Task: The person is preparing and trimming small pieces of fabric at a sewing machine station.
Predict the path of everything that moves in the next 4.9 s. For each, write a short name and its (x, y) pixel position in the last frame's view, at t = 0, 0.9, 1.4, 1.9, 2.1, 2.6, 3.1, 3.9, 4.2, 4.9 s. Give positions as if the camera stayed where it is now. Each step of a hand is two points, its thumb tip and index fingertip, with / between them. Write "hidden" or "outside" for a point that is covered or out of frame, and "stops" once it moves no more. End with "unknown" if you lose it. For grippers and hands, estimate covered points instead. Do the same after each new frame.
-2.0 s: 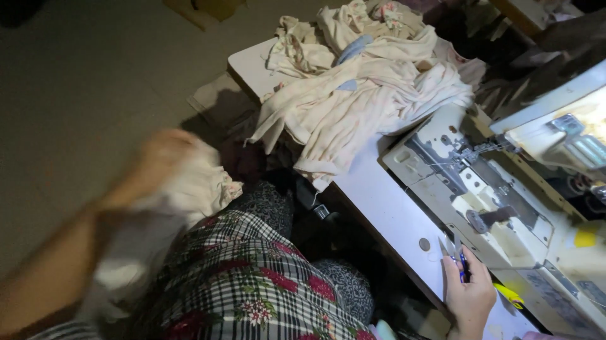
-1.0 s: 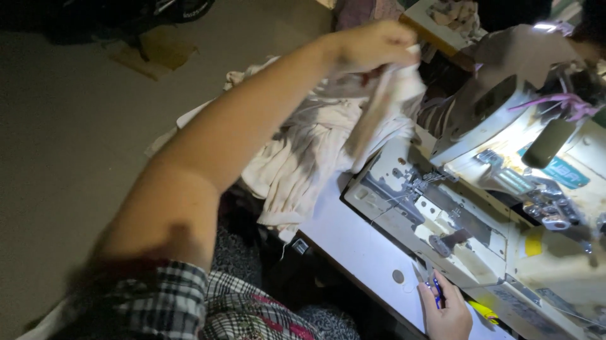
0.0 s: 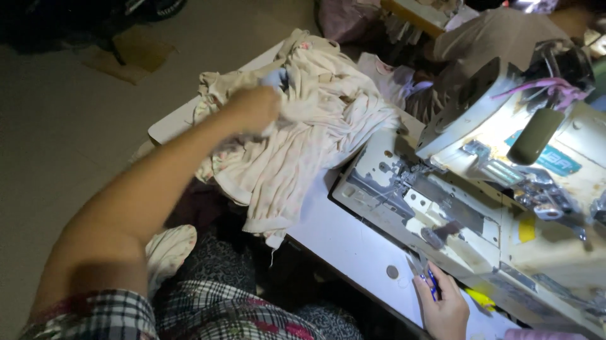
blue thread snips: (426, 276) (405, 275) (341, 261) (325, 251) (321, 249) (396, 278) (446, 313) stops
cream garment with pink floral print: (317, 118) (314, 147) (317, 151) (315, 154) (314, 153) (318, 153) (329, 166) (331, 179) (336, 173) (346, 164)
left hand: (269, 105)/(272, 112) (296, 229)/(308, 215) (331, 225)/(316, 227) (315, 216)/(309, 218) (312, 215)/(307, 217) (276, 213)/(295, 211) (373, 250)/(369, 253) (348, 230)/(356, 225) (326, 229)/(338, 219) (403, 191)/(410, 190)
right hand: (418, 279)/(430, 263) (395, 279)/(404, 258) (336, 271)/(340, 247) (319, 258)/(321, 240) (319, 256)/(318, 242) (386, 286)/(394, 265) (368, 272)/(383, 241) (397, 249)/(393, 234) (386, 258)/(392, 241) (393, 257)/(396, 243)

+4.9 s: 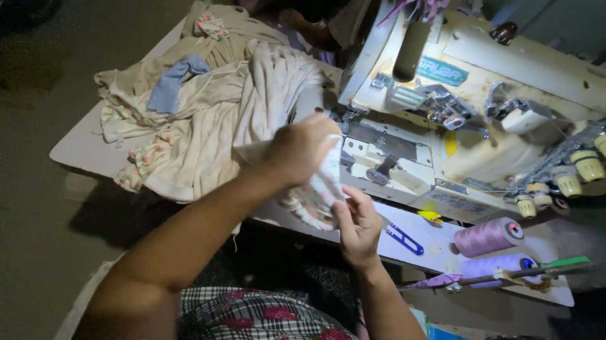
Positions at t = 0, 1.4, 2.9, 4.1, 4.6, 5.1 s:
cream garment with pink floral print: (279, 132) (288, 103) (282, 107) (332, 145) (310, 137) (295, 130)
left hand: (333, 142)/(339, 139) (341, 106)/(338, 106) (337, 102)/(333, 102) (305, 198)/(296, 199) (296, 141)/(311, 123) (291, 171)/(285, 172)
right hand: (340, 205)/(340, 192) (343, 166)/(342, 155) (339, 166)/(338, 156) (336, 178)/(351, 161) (347, 186)/(344, 180) (333, 167)/(330, 159)

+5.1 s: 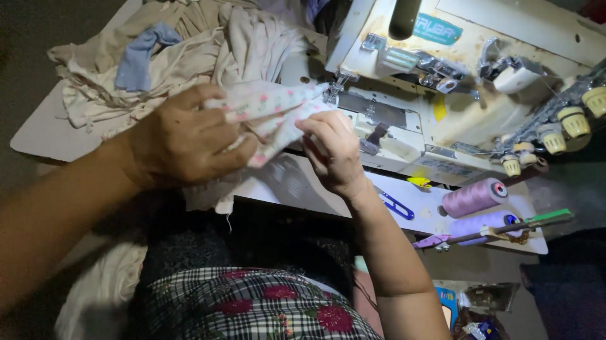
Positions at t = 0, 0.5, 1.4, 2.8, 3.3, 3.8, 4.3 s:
cream garment with pink floral print: (258, 94) (258, 99) (255, 98) (257, 82) (269, 87) (252, 72) (264, 94)
left hand: (256, 141)/(249, 142) (318, 147)/(320, 123) (334, 117)/(325, 117) (313, 75)/(313, 57) (308, 121)/(285, 103) (239, 96)/(239, 102) (271, 174)/(263, 171)
right hand: (303, 134)/(301, 126) (316, 167)/(317, 168) (315, 164)/(316, 162) (325, 127)/(322, 118) (326, 128)/(321, 115) (295, 131)/(288, 108) (290, 186)/(302, 196)

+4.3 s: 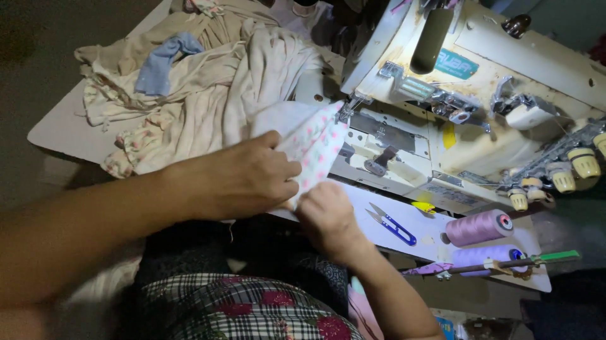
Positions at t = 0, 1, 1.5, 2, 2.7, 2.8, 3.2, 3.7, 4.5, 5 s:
cream garment with pink floral print: (279, 113) (283, 102) (280, 104) (280, 94) (292, 102) (292, 96) (281, 96) (289, 104) (282, 99) (291, 92)
left hand: (279, 191)/(271, 188) (321, 121)/(323, 116) (330, 153)/(312, 141) (330, 118)/(325, 98) (272, 85)/(283, 95) (271, 96)/(286, 91) (247, 104)/(273, 106) (272, 91)/(289, 88) (289, 55)/(279, 66) (295, 81)/(302, 83)
right hand: (297, 205)/(308, 215) (317, 175)/(321, 176) (325, 190)/(331, 189) (331, 151)/(333, 149) (332, 146)/(335, 134) (325, 146)/(326, 132) (316, 125)/(314, 120) (325, 124)/(325, 125) (343, 117)/(337, 125) (330, 125)/(327, 122)

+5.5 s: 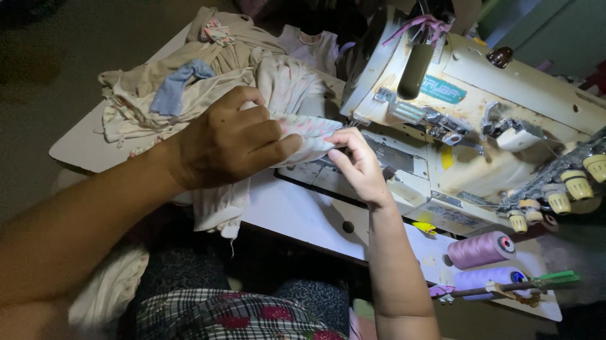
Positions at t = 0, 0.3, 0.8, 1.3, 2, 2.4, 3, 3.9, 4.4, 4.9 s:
blue thread snips: (405, 252) (405, 252) (405, 252) (405, 252) (405, 252) (405, 252) (405, 252) (405, 252) (405, 252) (382, 236)
cream garment with pink floral print: (289, 113) (287, 110) (291, 123) (291, 111) (303, 107) (290, 122) (292, 116) (288, 113) (290, 110) (287, 119)
left hand: (290, 137)/(296, 138) (299, 159)/(316, 157) (313, 212)/(334, 175) (320, 174)/(334, 157) (324, 133)/(307, 128) (333, 213)/(316, 205) (331, 145)/(327, 145) (334, 108)/(332, 109) (336, 118)/(334, 119) (320, 165)/(316, 147)
right hand: (332, 150)/(325, 141) (326, 169)/(326, 162) (330, 207)/(330, 205) (333, 175)/(335, 169) (332, 159)/(339, 157) (329, 180)/(330, 177) (334, 187)/(335, 179) (333, 174)/(335, 166) (339, 165)/(337, 155) (376, 238)/(377, 223)

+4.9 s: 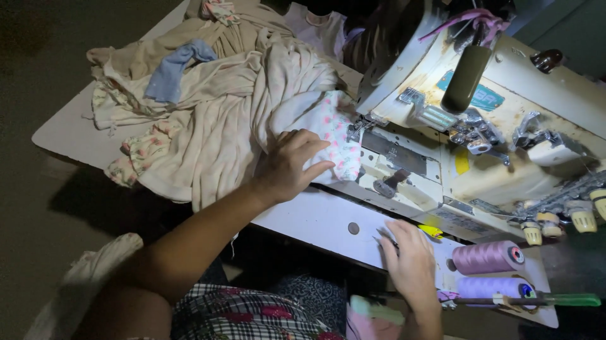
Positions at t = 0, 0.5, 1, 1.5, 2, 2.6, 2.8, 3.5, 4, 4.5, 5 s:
blue thread snips: (391, 241) (372, 228) (333, 203) (362, 225) (361, 196) (347, 220) (342, 217) (337, 212) (373, 231) (400, 248) (400, 248)
cream garment with pink floral print: (298, 113) (300, 124) (304, 127) (304, 125) (310, 134) (306, 133) (307, 133) (307, 131) (307, 131) (317, 132) (310, 128)
left hand: (331, 165)/(328, 146) (318, 200)/(312, 204) (324, 206)/(319, 211) (338, 188)/(344, 185) (328, 207)/(323, 221) (323, 211)/(316, 219) (325, 211)/(317, 218) (327, 213)/(318, 220) (326, 196)/(320, 193) (363, 264)/(339, 234) (341, 201)/(352, 169)
right hand: (383, 241)/(386, 225) (374, 230)/(371, 220) (328, 206)/(334, 194) (349, 225)/(360, 210) (342, 193)/(353, 189) (333, 219)/(345, 208) (331, 220)/(340, 204) (331, 217)/(337, 202) (363, 232)/(376, 217) (328, 260)/(320, 240) (334, 242)/(340, 246)

